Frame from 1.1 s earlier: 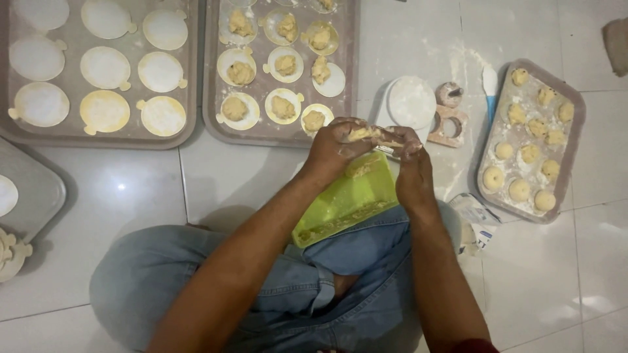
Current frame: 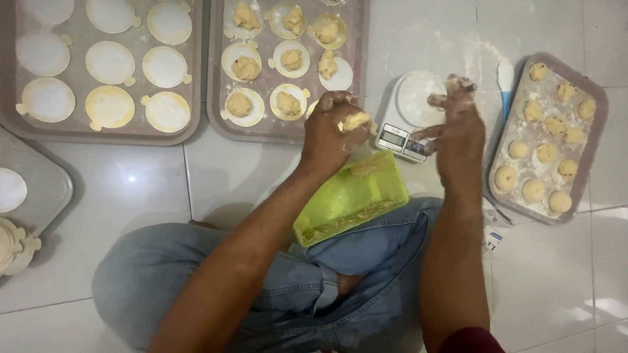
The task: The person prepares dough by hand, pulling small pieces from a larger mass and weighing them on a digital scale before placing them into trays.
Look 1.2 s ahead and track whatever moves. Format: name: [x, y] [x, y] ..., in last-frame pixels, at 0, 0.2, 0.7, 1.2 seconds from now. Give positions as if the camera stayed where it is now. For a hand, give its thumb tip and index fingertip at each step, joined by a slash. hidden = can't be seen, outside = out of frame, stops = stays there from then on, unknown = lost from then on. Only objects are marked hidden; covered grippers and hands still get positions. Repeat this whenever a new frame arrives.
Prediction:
piece of yellow dough: [354, 122] [355, 117] [372, 118] [382, 111]
left hand: [368, 127]/[363, 120] [372, 121]/[365, 113] [378, 116]/[375, 128] [376, 119]/[356, 106]
right hand: [461, 99]/[453, 83] [405, 126]/[424, 80] [375, 133]/[409, 84] [396, 120]/[425, 81]

